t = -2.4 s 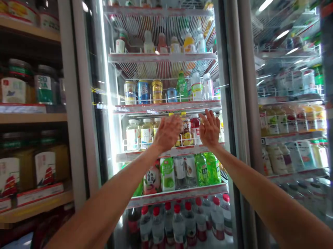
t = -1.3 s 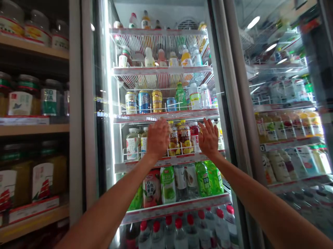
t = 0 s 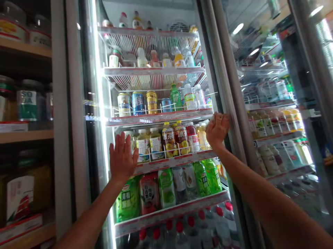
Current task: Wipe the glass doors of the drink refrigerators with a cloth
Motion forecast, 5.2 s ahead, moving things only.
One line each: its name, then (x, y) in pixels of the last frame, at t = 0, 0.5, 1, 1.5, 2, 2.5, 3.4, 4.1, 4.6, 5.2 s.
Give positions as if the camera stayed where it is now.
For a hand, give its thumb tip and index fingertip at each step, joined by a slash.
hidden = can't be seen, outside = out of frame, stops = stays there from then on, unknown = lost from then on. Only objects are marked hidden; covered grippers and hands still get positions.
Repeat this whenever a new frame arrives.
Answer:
small pale wiping cloth: (219, 123) (219, 127) (190, 139) (180, 154) (178, 161) (179, 172) (192, 179) (203, 192) (203, 204) (216, 200)
left hand: (138, 149)/(129, 135) (137, 150)/(130, 135) (149, 163)/(142, 149) (155, 174)/(154, 162) (157, 176)/(155, 164) unknown
right hand: (211, 121)/(214, 111) (211, 128)/(212, 117) (188, 150)/(183, 139) (182, 164)/(175, 155) (179, 171)/(172, 161) (181, 183)/(174, 173) (191, 186)/(186, 174) (203, 201)/(197, 189) (204, 212)/(196, 200) (208, 202)/(205, 190)

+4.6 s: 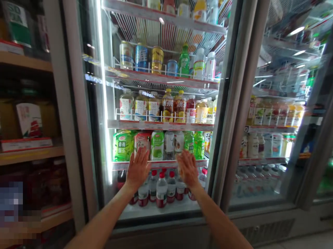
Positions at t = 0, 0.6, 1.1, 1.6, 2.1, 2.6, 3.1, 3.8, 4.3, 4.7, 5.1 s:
small pale wiping cloth: (183, 160) (194, 159) (166, 155) (122, 152) (116, 163) (158, 152) (178, 147) (190, 171) (208, 159) (205, 140) (218, 134)
left hand: (149, 163)/(150, 150) (132, 174)/(132, 160) (116, 174)/(112, 161) (91, 184)/(87, 169) (81, 192)/(79, 175) (121, 184)/(123, 169) (150, 176)/(153, 162) (166, 171)/(171, 158) (172, 163)/(178, 153) (168, 151)/(172, 140) (157, 145)/(160, 133)
right hand: (183, 166)/(178, 156) (188, 161)/(188, 150) (160, 161)/(156, 152) (120, 164)/(110, 155) (115, 174)/(104, 168) (156, 164)/(148, 155) (176, 157)/(171, 148) (187, 174)/(185, 165) (201, 164)/(204, 154) (199, 142)/(204, 132) (212, 135)/(218, 126)

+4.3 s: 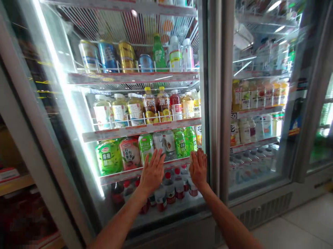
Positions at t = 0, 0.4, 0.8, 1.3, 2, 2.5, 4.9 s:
small pale wiping cloth: (199, 155) (192, 136) (204, 127) (200, 122) (170, 125) (174, 112) (37, 84)
left hand: (162, 166)/(166, 155) (154, 155)/(156, 143) (141, 152)/(140, 138) (137, 147)/(135, 134) (122, 136)/(116, 121) (122, 136)/(115, 122) (89, 93)/(79, 73)
right hand: (193, 160)/(194, 151) (186, 139)/(189, 128) (198, 130)/(203, 119) (195, 124)/(198, 113) (168, 125)/(167, 113) (173, 116)/(172, 103) (171, 104)/(170, 91)

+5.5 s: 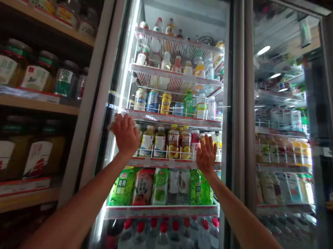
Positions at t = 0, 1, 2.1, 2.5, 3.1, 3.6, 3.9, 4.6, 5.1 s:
small pale wiping cloth: (116, 126) (93, 130) (144, 169) (137, 123) (197, 168) (218, 193) (210, 238) (164, 180) (129, 165)
left hand: (143, 132)/(143, 119) (126, 140)/(130, 129) (141, 184)/(152, 181) (151, 137)/(156, 127) (201, 183)/(210, 175) (217, 207)/(227, 200) (211, 245)/(221, 241) (166, 199)/(177, 192) (137, 181)/(144, 171)
right hand: (199, 149)/(200, 138) (198, 150)/(200, 139) (199, 151)/(199, 141) (201, 152)/(202, 140) (235, 187)/(236, 173) (259, 219)/(256, 201) (254, 235)/(249, 214) (212, 219)/(209, 201) (183, 198)/(179, 184)

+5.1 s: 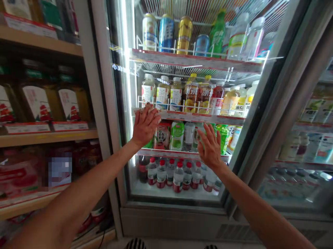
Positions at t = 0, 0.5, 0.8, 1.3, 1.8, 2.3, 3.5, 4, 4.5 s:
small pale wiping cloth: (147, 112) (134, 119) (155, 155) (163, 130) (189, 102) (193, 80) (224, 77) (201, 96) (198, 106)
left hand: (156, 127)/(162, 119) (141, 131)/(147, 124) (152, 160)/(160, 160) (162, 140)/(170, 137) (183, 107)/(195, 100) (192, 97)/(203, 83) (146, 92)/(141, 71) (147, 93)/(143, 73) (148, 94)/(145, 74)
right hand: (200, 142)/(198, 130) (193, 140)/(188, 130) (193, 140)/(188, 131) (193, 141)/(188, 132) (196, 141)/(190, 132) (199, 105)/(197, 82) (216, 91)/(215, 75) (200, 107)/(196, 95) (198, 117)/(191, 105)

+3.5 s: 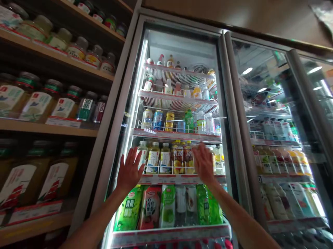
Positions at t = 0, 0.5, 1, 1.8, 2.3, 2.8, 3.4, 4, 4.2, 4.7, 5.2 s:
small pale wiping cloth: (199, 150) (186, 164) (185, 172) (224, 182) (223, 183) (228, 195) (211, 208) (187, 231) (197, 228) (202, 230) (181, 220)
left hand: (142, 164)/(142, 151) (143, 164)/(142, 151) (143, 165)/(143, 151) (162, 192)/(165, 179) (161, 193)/(163, 179) unknown
right hand: (196, 159)/(192, 149) (187, 173)/(182, 163) (187, 183)/(180, 173) (216, 186)/(219, 175) (213, 190)/(217, 178) (221, 200)/(225, 189) (206, 214)/(206, 199) (193, 240)/(189, 223) (199, 244)/(192, 228) (200, 239)/(194, 224) (180, 229)/(173, 216)

